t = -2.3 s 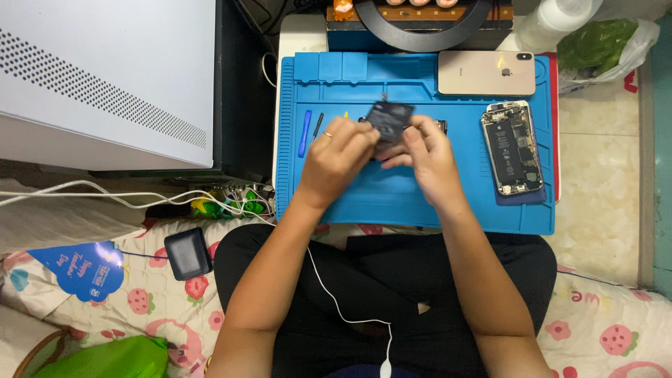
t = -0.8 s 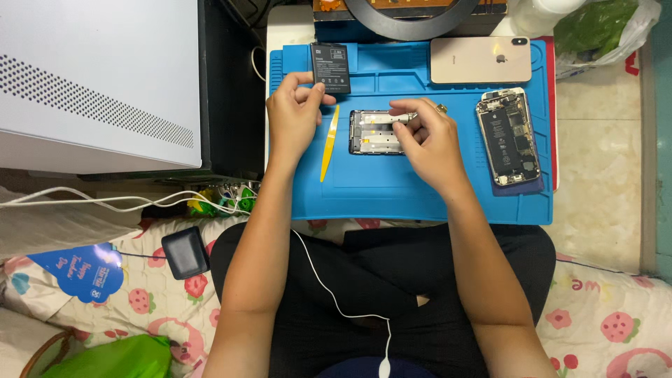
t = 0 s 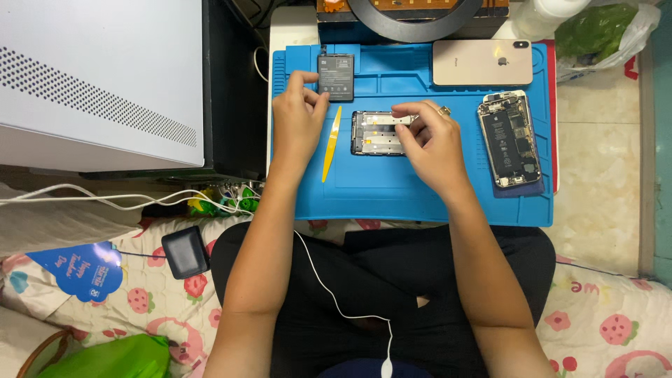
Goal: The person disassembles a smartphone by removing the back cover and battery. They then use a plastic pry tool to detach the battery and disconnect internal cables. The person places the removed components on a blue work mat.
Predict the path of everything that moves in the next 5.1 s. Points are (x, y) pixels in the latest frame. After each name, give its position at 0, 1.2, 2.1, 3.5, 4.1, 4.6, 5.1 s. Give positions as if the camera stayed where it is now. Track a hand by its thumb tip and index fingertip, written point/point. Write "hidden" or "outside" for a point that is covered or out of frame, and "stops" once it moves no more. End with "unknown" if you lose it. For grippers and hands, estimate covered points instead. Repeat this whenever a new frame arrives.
phone chassis with empty silver battery bay: (387, 133) (392, 135) (395, 104) (387, 92) stops
opened iPhone body with battery: (510, 141) (510, 141) (510, 141) (510, 141) (510, 141) (510, 141) (501, 124)
left hand: (323, 95)/(316, 79) (374, 157)/(379, 107) (350, 121)/(353, 102) (373, 139)/(374, 126) (371, 133)/(372, 119) (353, 119)/(359, 111) (352, 121)/(360, 115)
right hand: (401, 126)/(394, 111) (395, 163)/(391, 117) (395, 133)/(424, 87) (399, 138)/(400, 120) (400, 134)/(401, 117) (475, 114)/(487, 98) (480, 133)/(525, 93)

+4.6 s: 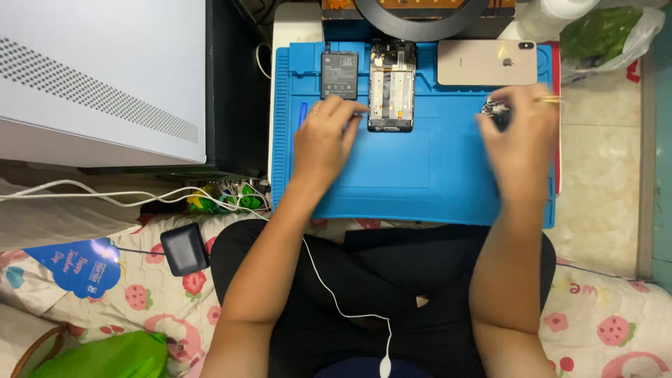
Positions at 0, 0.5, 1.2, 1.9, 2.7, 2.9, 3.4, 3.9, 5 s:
opened iPhone body with battery: (498, 116) (505, 125) (502, 125) (429, 135) (394, 152) stops
left hand: (357, 118)/(363, 110) (356, 119)/(364, 114) (361, 126)/(369, 121) (389, 156)/(402, 136) (364, 138)/(374, 133) (363, 139)/(370, 134) (363, 146)/(366, 139) (373, 159)/(373, 154) (368, 152)/(366, 149)
right hand: (479, 115)/(492, 99) (483, 135)/(529, 95) (482, 128)/(517, 93) (436, 112)/(451, 88) (413, 177)/(415, 128) (416, 175)/(417, 130) (417, 176)/(418, 133) (410, 174)/(411, 136) (395, 174)/(385, 171)

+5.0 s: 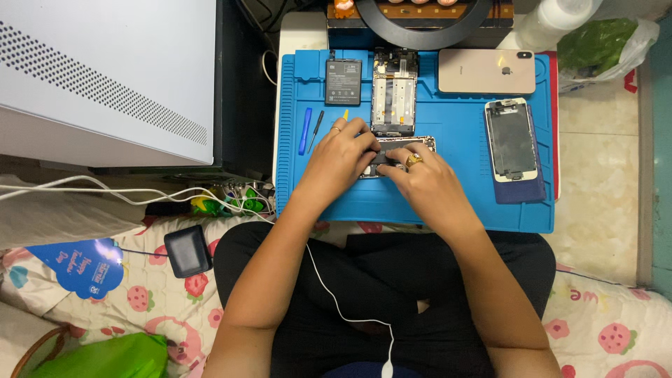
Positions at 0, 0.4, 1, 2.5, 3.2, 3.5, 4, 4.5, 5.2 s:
left hand: (371, 155)/(369, 152) (371, 155)/(370, 152) (370, 156)/(369, 154) (367, 167)/(375, 172) (372, 173)/(370, 165) (372, 161)/(366, 160) (370, 167)/(359, 162) (369, 173)/(367, 162) (372, 164)/(368, 161)
right hand: (397, 176)/(388, 173) (403, 181)/(387, 175) (398, 174)/(388, 169) (384, 160)/(389, 156) (382, 158)/(386, 155) (385, 163)/(387, 160) (389, 169)/(391, 173) (393, 175)/(394, 164) (392, 176)/(392, 167)

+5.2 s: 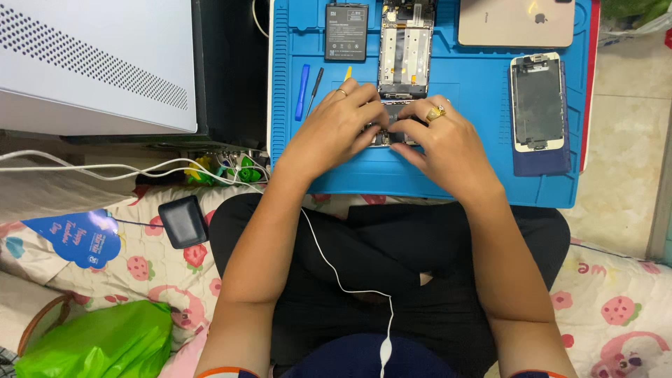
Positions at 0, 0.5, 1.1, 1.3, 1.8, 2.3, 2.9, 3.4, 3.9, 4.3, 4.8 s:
left hand: (377, 129)/(374, 126) (370, 126)/(358, 128) (353, 115)/(352, 119) (351, 109)/(357, 112) (350, 106)/(359, 106) (371, 137)/(377, 139) (368, 137)/(383, 145) (368, 136)/(382, 144) (374, 138)/(380, 136) (367, 98)/(374, 95) (305, 67)/(307, 68)
right hand: (400, 143)/(400, 133) (394, 143)/(391, 132) (388, 142)/(376, 137) (389, 144)/(373, 138) (392, 144)/(381, 121) (403, 146)/(402, 131) (407, 144)/(408, 132) (404, 145)/(403, 131) (401, 144)/(398, 135) (398, 143)/(395, 139) (396, 138)/(390, 134)

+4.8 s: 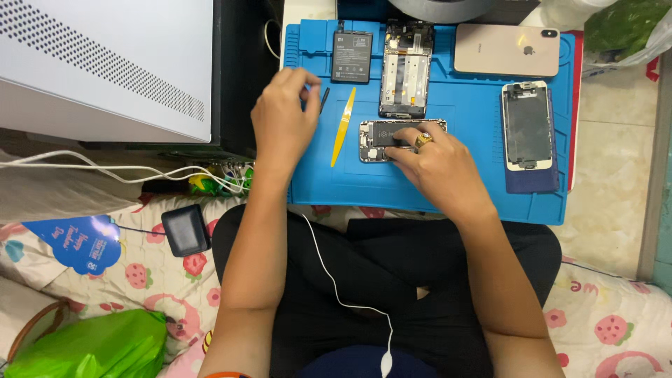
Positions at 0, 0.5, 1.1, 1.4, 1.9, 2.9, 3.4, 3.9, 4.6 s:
yellow plastic pry tool: (342, 127) (342, 127) (342, 127) (342, 127) (342, 127) (353, 107) (355, 98) (404, 132) (394, 115)
left hand: (314, 88)/(316, 89) (337, 109)/(332, 112) (332, 106)/(328, 106) (318, 100)/(311, 92) (314, 100)/(306, 94) (350, 118)/(339, 116) (341, 110)/(334, 119) (387, 132)/(384, 131) (368, 105)/(368, 100)
right hand: (396, 156)/(390, 152) (399, 159)/(394, 157) (398, 155)/(396, 157) (396, 156)/(396, 156) (399, 145)/(400, 148) (400, 142)/(400, 145) (404, 134)/(399, 129) (412, 126)/(415, 144) (419, 122)/(417, 128)

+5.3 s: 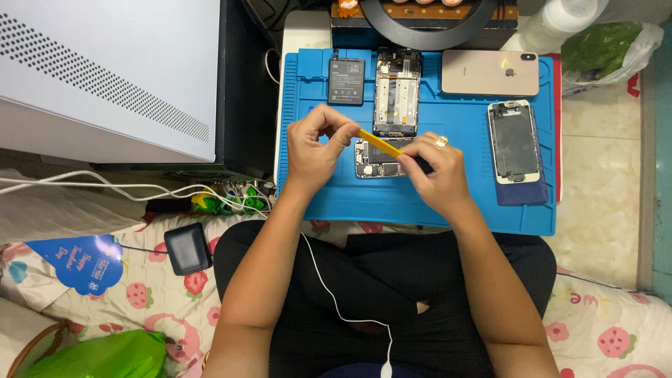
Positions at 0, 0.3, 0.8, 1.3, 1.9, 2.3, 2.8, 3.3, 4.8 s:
yellow plastic pry tool: (379, 143) (380, 139) (383, 137) (389, 130) (388, 137) (396, 135) (416, 138) (428, 147) (375, 163)
left hand: (360, 122)/(357, 128) (353, 114)/(353, 127) (350, 113)/(347, 127) (337, 109)/(342, 115) (353, 117)/(353, 119) (356, 120)/(350, 125) (373, 142)/(370, 144) (386, 158)/(371, 166) (393, 164)/(396, 166)
right hand: (396, 151)/(397, 161) (402, 148)/(405, 159) (411, 142)/(414, 154) (420, 139)/(423, 150) (414, 143)/(415, 152) (429, 136)/(427, 146) (463, 124)/(450, 140) (430, 143)/(424, 147) (400, 158)/(405, 166)

